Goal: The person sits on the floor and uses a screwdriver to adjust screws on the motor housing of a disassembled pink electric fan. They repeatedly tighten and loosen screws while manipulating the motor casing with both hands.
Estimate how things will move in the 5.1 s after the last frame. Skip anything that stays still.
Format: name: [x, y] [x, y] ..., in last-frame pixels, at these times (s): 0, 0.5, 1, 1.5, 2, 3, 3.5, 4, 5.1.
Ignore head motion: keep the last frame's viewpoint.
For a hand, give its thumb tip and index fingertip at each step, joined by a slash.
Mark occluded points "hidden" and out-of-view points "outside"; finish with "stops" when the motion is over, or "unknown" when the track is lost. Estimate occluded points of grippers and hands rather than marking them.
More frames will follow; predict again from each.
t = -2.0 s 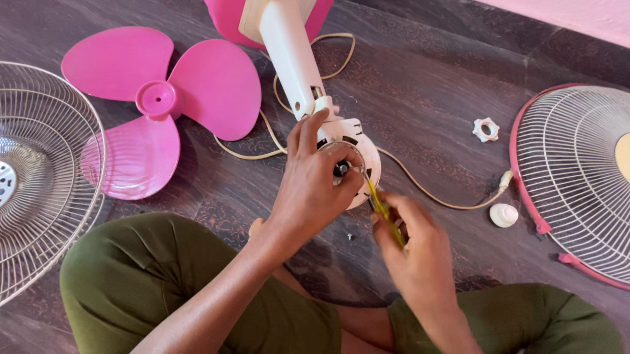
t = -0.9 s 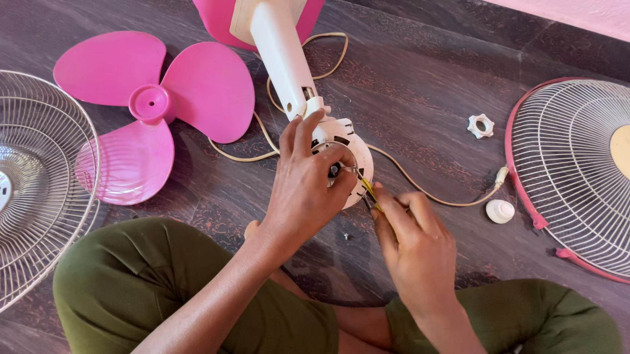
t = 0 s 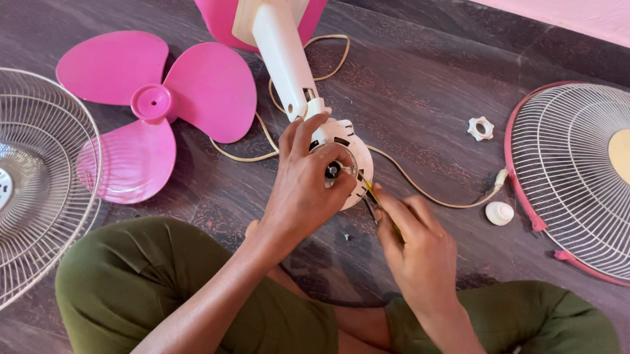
yellow screwdriver: [376, 200] [379, 202] [373, 194] [370, 185] [373, 196] [385, 186] [399, 178] [364, 165] [375, 174]
right hand: [380, 216]/[376, 189] [379, 213]/[376, 189] [374, 210]/[371, 185] [376, 208]/[372, 185] [374, 212]/[374, 188] [389, 198]/[398, 179] [374, 191]/[388, 178] [361, 179]/[364, 156] [366, 190]/[355, 177]

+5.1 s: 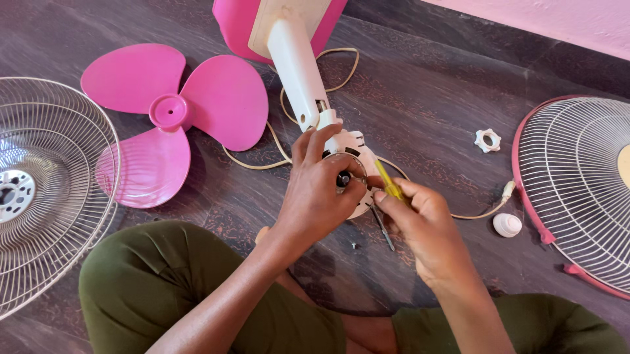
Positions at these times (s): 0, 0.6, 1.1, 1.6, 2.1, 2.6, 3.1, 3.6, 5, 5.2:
yellow screwdriver: [387, 181] [399, 199] [404, 182] [388, 205] [380, 201] [376, 193] [376, 202] [384, 207] [392, 214] [389, 211]
right hand: [378, 197]/[367, 183] [387, 200]/[367, 179] [406, 182]/[383, 177] [388, 213]/[382, 193] [383, 215]/[381, 188] [382, 210]/[378, 185] [379, 218]/[379, 189] [380, 216]/[389, 200] [388, 219]/[395, 210] [386, 217]/[393, 209]

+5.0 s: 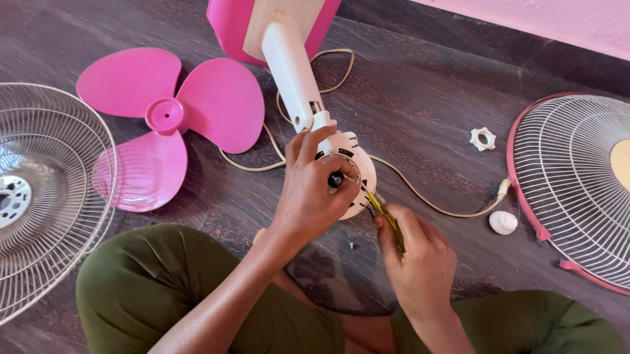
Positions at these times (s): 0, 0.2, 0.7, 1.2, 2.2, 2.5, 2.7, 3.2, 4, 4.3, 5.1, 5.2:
yellow screwdriver: [384, 214] [381, 211] [383, 208] [381, 212] [378, 183] [374, 180] [373, 178] [365, 173] [365, 183] [379, 179] [401, 219] [405, 215]
left hand: [350, 185]/[351, 181] [350, 185]/[352, 175] [350, 185]/[352, 176] [347, 184]/[351, 178] [346, 185]/[353, 176] [345, 184]/[353, 172] [348, 186]/[352, 174] [345, 188]/[347, 174] [345, 189]/[349, 174] [344, 189]/[347, 172] [344, 197]/[335, 134] [348, 198]/[333, 133]
right hand: [381, 219]/[386, 210] [378, 217]/[385, 209] [378, 212]/[384, 204] [374, 214]/[381, 206] [362, 183]/[373, 174] [360, 183]/[371, 168] [362, 183]/[371, 169] [362, 190]/[371, 169] [365, 192]/[365, 173] [365, 185]/[363, 175] [404, 232]/[406, 220] [403, 228]/[410, 218]

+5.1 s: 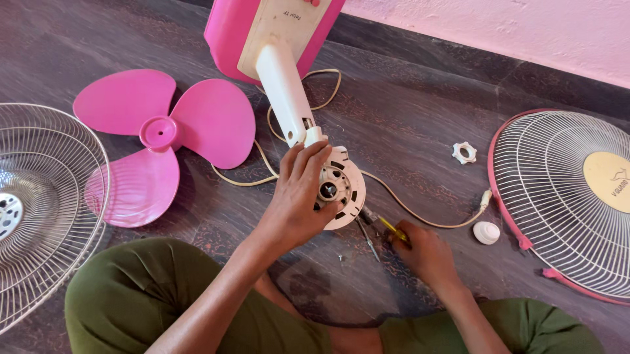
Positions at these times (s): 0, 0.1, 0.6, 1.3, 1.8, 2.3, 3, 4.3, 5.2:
yellow screwdriver: [393, 229] [396, 225] [393, 225] [376, 272] stops
left hand: [337, 206]/[327, 146] [340, 207]/[325, 145] [340, 210]/[304, 137] [318, 247]/[304, 141] [319, 235]/[302, 141] [316, 226]/[302, 138] [315, 234]/[298, 137] [308, 232]/[300, 146] [315, 242]/[297, 142]
right hand: [396, 241]/[397, 230] [395, 238]/[401, 228] [397, 238]/[400, 227] [340, 202]/[335, 179] [349, 206]/[350, 172] [351, 201]/[358, 167] [332, 237]/[336, 167] [365, 207]/[360, 177] [361, 193]/[363, 188]

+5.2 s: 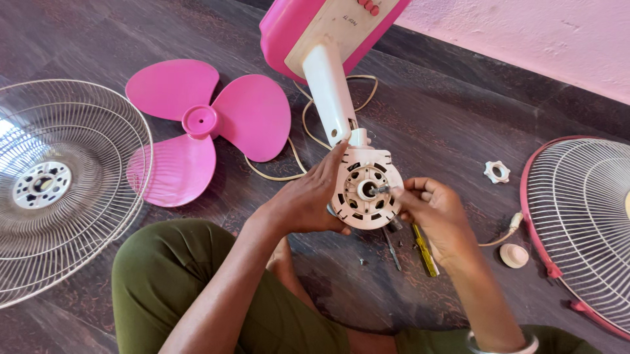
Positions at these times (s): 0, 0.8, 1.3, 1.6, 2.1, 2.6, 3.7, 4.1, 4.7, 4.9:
left hand: [347, 238]/[340, 138] [393, 185]/[351, 140] [390, 186]/[347, 138] [395, 189]/[352, 136] [366, 155]/[350, 141] [349, 157]/[339, 160] [353, 156]/[334, 166] [353, 157]/[336, 168] [347, 158]/[342, 166] [345, 160]/[344, 165]
right hand: [395, 195]/[397, 190] [400, 192]/[401, 187] [403, 194]/[400, 186] [356, 241]/[414, 159] [354, 231]/[401, 164] [356, 243]/[397, 168] [373, 230]/[401, 184] [400, 215]/[398, 200] stops

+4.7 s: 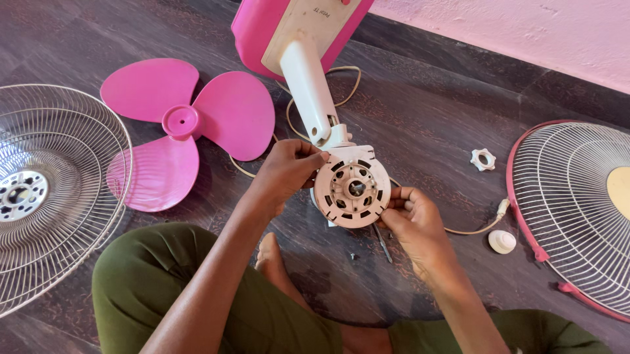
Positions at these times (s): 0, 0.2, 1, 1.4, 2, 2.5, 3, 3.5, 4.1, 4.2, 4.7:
left hand: [327, 154]/[323, 163] [325, 157]/[325, 161] [328, 150]/[325, 154] [334, 158]/[321, 151] [334, 161]/[321, 155] [330, 187]/[311, 190] [332, 183]/[318, 188] [332, 190]/[316, 197] [330, 188]/[305, 185] [329, 194]/[307, 180] [321, 180]/[310, 164]
right hand: [382, 213]/[382, 197] [382, 210]/[384, 197] [375, 168]/[374, 165] [361, 159]/[364, 146] [363, 162]/[366, 150] [372, 194]/[376, 188] [371, 193]/[377, 187] [368, 207]/[379, 190] [368, 208]/[380, 192] [366, 209]/[381, 179] [359, 208]/[365, 175]

